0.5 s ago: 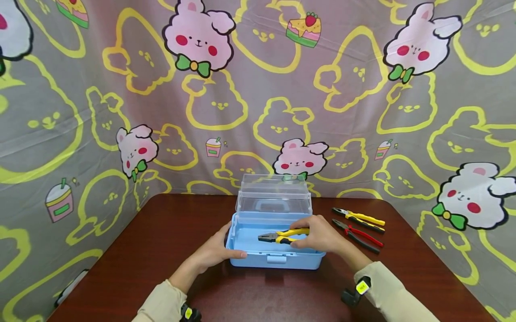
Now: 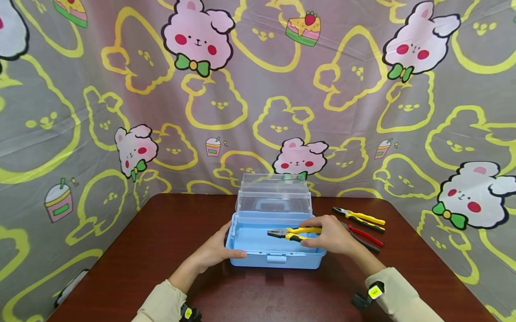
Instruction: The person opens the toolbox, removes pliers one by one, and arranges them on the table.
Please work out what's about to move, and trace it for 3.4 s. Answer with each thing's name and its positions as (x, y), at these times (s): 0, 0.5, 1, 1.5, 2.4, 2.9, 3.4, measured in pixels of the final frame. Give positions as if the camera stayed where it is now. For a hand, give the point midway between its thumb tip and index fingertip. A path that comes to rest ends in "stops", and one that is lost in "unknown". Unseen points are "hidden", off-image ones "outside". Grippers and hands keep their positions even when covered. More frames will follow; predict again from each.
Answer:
yellow-handled pliers: (292, 233) (304, 234) (316, 236) (334, 233) (349, 240) stops
right hand: (299, 235) (312, 237) (325, 239) (341, 237) (355, 245) stops

